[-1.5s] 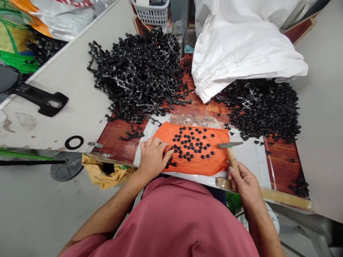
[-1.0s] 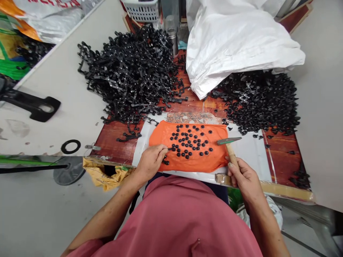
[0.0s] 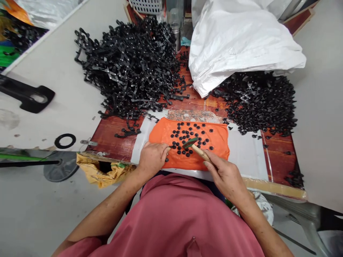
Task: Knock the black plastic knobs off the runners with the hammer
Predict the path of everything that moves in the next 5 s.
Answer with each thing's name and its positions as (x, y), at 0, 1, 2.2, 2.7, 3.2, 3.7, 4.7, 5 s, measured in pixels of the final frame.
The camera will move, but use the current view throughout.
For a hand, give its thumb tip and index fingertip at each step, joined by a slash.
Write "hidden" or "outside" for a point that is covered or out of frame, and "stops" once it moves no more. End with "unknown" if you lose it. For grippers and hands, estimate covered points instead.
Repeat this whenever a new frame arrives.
green-headed hammer with wooden handle: (206, 156) (191, 155) (205, 149) (193, 139) (190, 141) (197, 141) (221, 157) (213, 155)
black plastic runner with knobs: (165, 155) (165, 155) (165, 142) (167, 142) (166, 142) (177, 143) (163, 158) (163, 159)
left hand: (170, 150)/(168, 154) (170, 150)/(168, 154) (169, 139)/(167, 143) (169, 139)/(166, 143) (170, 140)/(169, 143) (167, 141)/(163, 133) (172, 148)/(168, 156) (172, 148)/(167, 157)
right hand: (209, 164)/(204, 152) (197, 162)/(190, 148) (209, 158)/(204, 143) (194, 148)/(189, 133) (193, 146)/(188, 134) (187, 153)/(191, 153) (218, 164)/(217, 160) (216, 163)/(211, 154)

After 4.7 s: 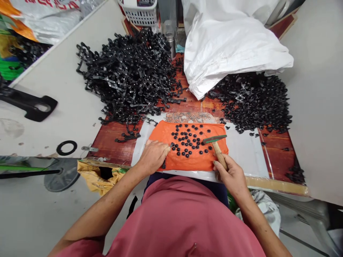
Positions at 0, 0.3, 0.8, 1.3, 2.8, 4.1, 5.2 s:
green-headed hammer with wooden handle: (220, 157) (212, 155) (190, 153) (194, 147) (194, 148) (173, 153) (204, 170)
black plastic runner with knobs: (163, 161) (163, 161) (162, 161) (163, 162) (172, 154) (146, 164) (167, 162)
left hand: (172, 150)/(168, 159) (172, 150)/(167, 159) (172, 149)/(167, 158) (172, 150)/(165, 160) (168, 155)/(166, 141) (146, 161)/(147, 161) (167, 157)/(167, 157)
right hand: (218, 164)/(216, 160) (215, 162)/(211, 155) (194, 157)/(188, 144) (198, 153)/(193, 137) (186, 158)/(189, 155) (178, 153)/(175, 150) (209, 179)/(202, 164)

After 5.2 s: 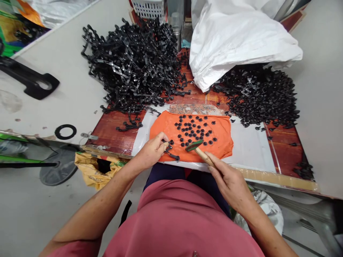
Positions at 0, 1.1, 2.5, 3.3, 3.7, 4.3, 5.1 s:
green-headed hammer with wooden handle: (208, 161) (193, 147) (245, 158) (250, 162) (245, 161) (233, 159) (194, 166)
black plastic runner with knobs: hidden hidden hidden (258, 70) (195, 115) (178, 149) (181, 163)
right hand: (213, 170)/(206, 155) (201, 156)/(192, 138) (251, 170)/(245, 155) (253, 169)/(245, 156) (247, 169)/(243, 157) (231, 168)/(224, 158) (193, 172)/(189, 169)

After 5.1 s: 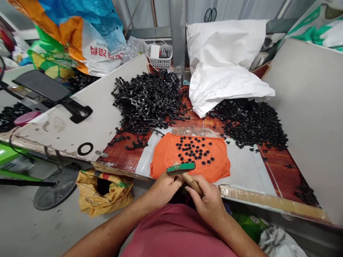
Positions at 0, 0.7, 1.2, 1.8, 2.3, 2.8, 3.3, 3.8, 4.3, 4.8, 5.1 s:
green-headed hammer with wooden handle: (193, 184) (224, 182) (224, 182) (196, 159) (199, 159) (192, 158) (188, 181) (223, 178) (222, 180) (220, 177) (220, 177)
black plastic runner with knobs: (181, 181) (170, 159) (170, 163) (171, 163) (171, 162) (179, 170) (176, 174) (171, 170) stops
left hand: (189, 179)/(189, 185) (177, 154)/(169, 161) (178, 156)/(171, 164) (179, 157)/(172, 165) (175, 155)/(171, 162) (184, 171)/(181, 163) (182, 167)/(181, 163) (178, 160)/(175, 168) (181, 162)/(177, 169) stops
right hand: (192, 191)/(188, 187) (227, 190)/(223, 182) (226, 190)/(222, 183) (204, 168)/(197, 153) (204, 167)/(199, 154) (190, 167)/(190, 167) (184, 185)/(187, 189) (225, 188)/(222, 176) (225, 189)/(222, 176) (223, 186)/(218, 171) (223, 186)/(218, 172)

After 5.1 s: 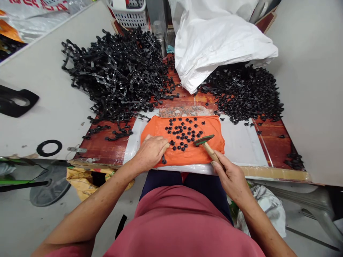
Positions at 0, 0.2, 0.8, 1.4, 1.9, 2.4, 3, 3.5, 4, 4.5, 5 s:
green-headed hammer with wooden handle: (214, 156) (213, 155) (202, 153) (199, 151) (192, 148) (196, 140) (199, 157) (213, 165) (209, 172) (199, 155) (197, 153)
black plastic runner with knobs: (163, 157) (164, 157) (162, 155) (163, 155) (164, 155) (165, 156) (172, 153) (165, 155) (170, 159) stops
left hand: (171, 147)/(167, 154) (172, 148)/(168, 153) (170, 145)/(165, 153) (172, 147)/(166, 152) (172, 146)/(167, 152) (172, 148)/(167, 155) (167, 155)/(164, 140) (167, 145)/(164, 148) (171, 149)/(170, 152) stops
right hand: (217, 165)/(212, 151) (216, 164)/(211, 150) (207, 162)/(202, 148) (205, 159)/(199, 145) (198, 157)/(191, 141) (196, 150)/(191, 139) (187, 166)/(189, 165) (209, 173)/(207, 175) (208, 179)/(205, 173) (208, 165)/(200, 149) (203, 164)/(194, 147)

